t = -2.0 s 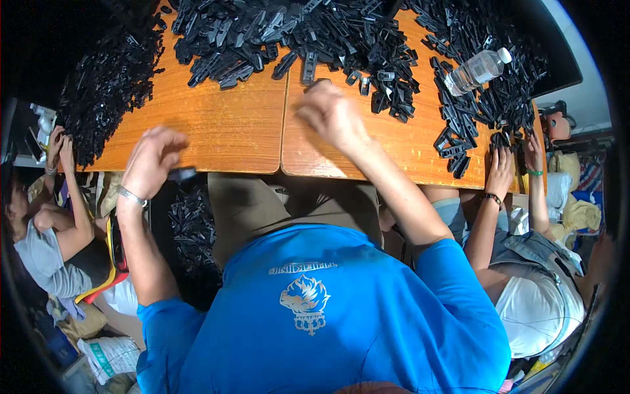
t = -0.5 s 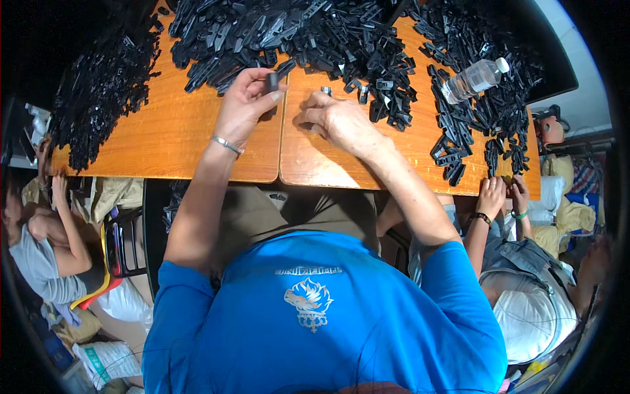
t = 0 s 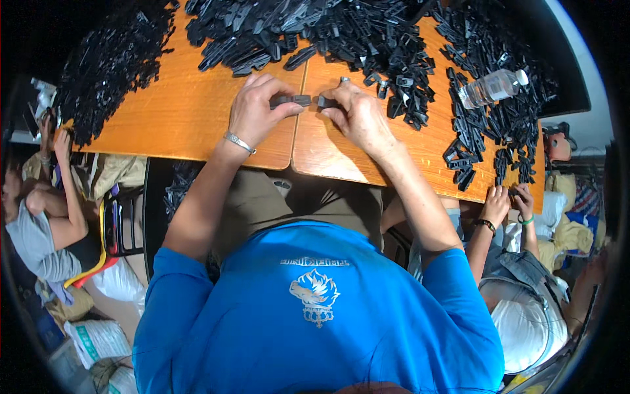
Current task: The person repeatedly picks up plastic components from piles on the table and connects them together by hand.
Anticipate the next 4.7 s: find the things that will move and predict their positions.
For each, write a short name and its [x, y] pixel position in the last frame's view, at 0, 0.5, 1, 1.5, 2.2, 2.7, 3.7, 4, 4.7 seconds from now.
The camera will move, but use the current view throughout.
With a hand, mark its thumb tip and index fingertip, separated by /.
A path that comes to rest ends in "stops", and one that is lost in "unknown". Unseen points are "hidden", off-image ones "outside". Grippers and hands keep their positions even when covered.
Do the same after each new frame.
long black plastic clip piece: [290, 100] [285, 103] [184, 156] hidden hidden hidden hidden hidden hidden
short black plastic clip piece: [327, 101] [313, 98] [192, 151] hidden hidden hidden hidden hidden hidden
long black plastic clip piece: [300, 57] [300, 57] [300, 57] [306, 56] [307, 90] [310, 87] [224, 152] hidden hidden
short black plastic clip piece: hidden hidden hidden hidden [342, 93] [328, 87] [236, 151] hidden hidden
left hand: [297, 108]/[288, 95] [282, 109]/[277, 100] [175, 159]/[178, 145] [301, 61]/[293, 56] [295, 85]/[310, 72] [301, 84]/[305, 74] [213, 150]/[219, 135] [291, 75]/[306, 54] [319, 66]/[312, 49]
right hand: [326, 115]/[325, 99] [315, 103]/[311, 89] [324, 106]/[328, 94] [336, 100]/[334, 90] [350, 101]/[354, 96] [326, 99]/[331, 86] [286, 127]/[286, 120] [369, 83]/[367, 78] [342, 105]/[347, 92]

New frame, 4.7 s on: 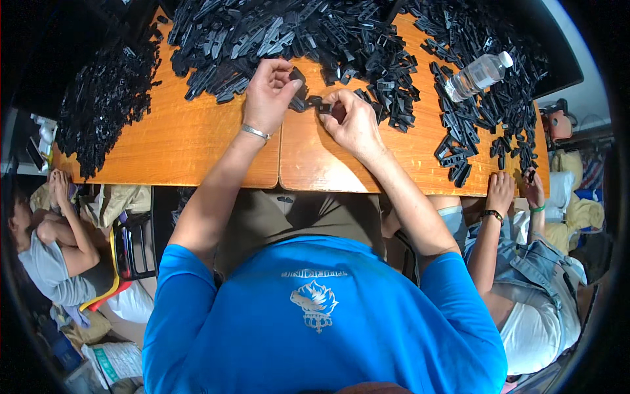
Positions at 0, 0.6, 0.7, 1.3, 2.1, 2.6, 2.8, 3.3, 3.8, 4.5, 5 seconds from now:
long black plastic clip piece: [297, 81] [295, 135] [295, 135] [295, 135] hidden hidden hidden hidden hidden hidden hidden
short black plastic clip piece: [326, 108] [323, 124] [320, 125] [318, 129] hidden hidden hidden hidden hidden hidden hidden
long black plastic clip piece: [297, 101] [297, 101] [297, 101] [297, 101] [291, 106] [310, 119] [303, 116] [296, 118] [209, 187] hidden hidden
short black plastic clip piece: [314, 100] [314, 100] [314, 100] [314, 100] [313, 110] [324, 109] [329, 109] [323, 114] [220, 189] hidden hidden
left hand: [299, 82]/[291, 65] [286, 139]/[282, 128] [287, 140]/[282, 128] [292, 141]/[288, 134] [274, 111]/[288, 87] [300, 120]/[305, 108] [292, 124]/[293, 107] [290, 125]/[285, 114] [193, 185]/[199, 172] [324, 64]/[327, 60] [294, 70]/[299, 65]
right hand: [327, 117]/[330, 103] [322, 133]/[322, 119] [319, 136]/[319, 122] [315, 139]/[312, 128] [324, 116]/[312, 106] [333, 126]/[332, 119] [333, 120]/[338, 112] [319, 125]/[321, 111] [297, 125]/[300, 118] [329, 111]/[342, 103] [338, 121]/[335, 109]

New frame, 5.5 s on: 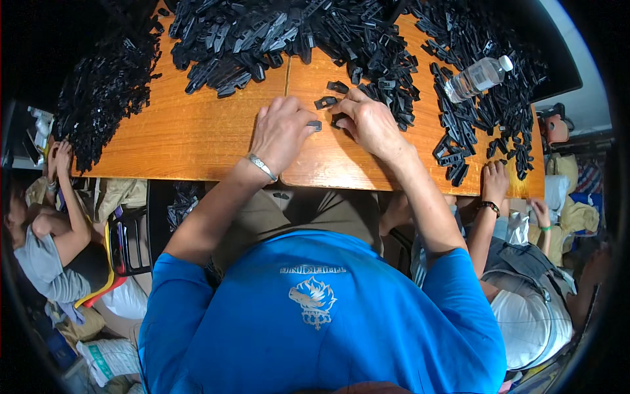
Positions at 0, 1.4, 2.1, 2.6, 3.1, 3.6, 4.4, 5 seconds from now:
long black plastic clip piece: [313, 125] [300, 124] [290, 122] [298, 125] [293, 120] hidden hidden hidden
short black plastic clip piece: [337, 119] [327, 124] [311, 119] [329, 115] [313, 118] hidden hidden hidden
left hand: [306, 129]/[311, 120] [293, 131]/[292, 120] [295, 128]/[289, 119] [296, 130]/[290, 120] [299, 128]/[292, 119] [173, 178]/[173, 159] [300, 78]/[316, 61] [294, 97]/[290, 94]
right hand: [343, 124]/[338, 114] [323, 132]/[322, 119] [308, 128]/[306, 115] [324, 126]/[326, 109] [308, 126]/[306, 112] [333, 112]/[325, 99] [320, 113]/[321, 105] [324, 113]/[327, 100]

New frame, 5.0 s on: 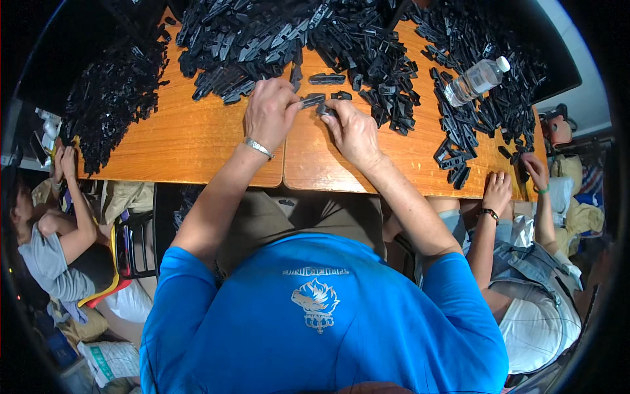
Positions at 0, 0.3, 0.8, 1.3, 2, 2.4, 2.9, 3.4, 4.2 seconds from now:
short black plastic clip piece: [325, 109] [332, 122] [333, 120] [359, 124] [333, 125] [305, 124] hidden hidden hidden
short black plastic clip piece: [341, 96] [341, 96] [341, 96] [341, 96] [341, 96] [341, 96] [341, 110] [342, 124] [329, 120]
long black plastic clip piece: [311, 100] [317, 122] [334, 145] [336, 130] [308, 128] [292, 126] hidden hidden hidden
long black plastic clip piece: [295, 77] [295, 77] [295, 77] [295, 77] [295, 77] [295, 77] [295, 77] [295, 88] [302, 122]
left hand: [297, 104]/[293, 100] [306, 136]/[300, 133] [323, 151]/[334, 134] [323, 140]/[327, 127] [301, 133]/[297, 123] [290, 131]/[285, 125] [251, 121]/[247, 105] [295, 99]/[292, 81] [299, 130]/[294, 119]
right hand: [326, 118]/[329, 106] [330, 128]/[334, 117] [334, 129]/[337, 119] [359, 132]/[364, 122] [332, 136]/[333, 121] [305, 131]/[304, 121] [343, 104]/[333, 94] [346, 129]/[341, 119] [325, 129]/[328, 116]

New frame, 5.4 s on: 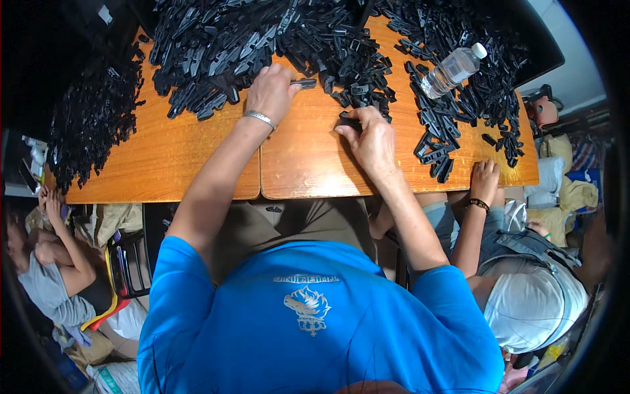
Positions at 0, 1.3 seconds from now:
long black plastic clip piece: [302, 84] [300, 121]
short black plastic clip piece: [348, 123] [339, 135]
left hand: [295, 85]/[291, 76] [288, 127]/[286, 117]
right hand: [341, 129]/[351, 118] [335, 142]/[340, 131]

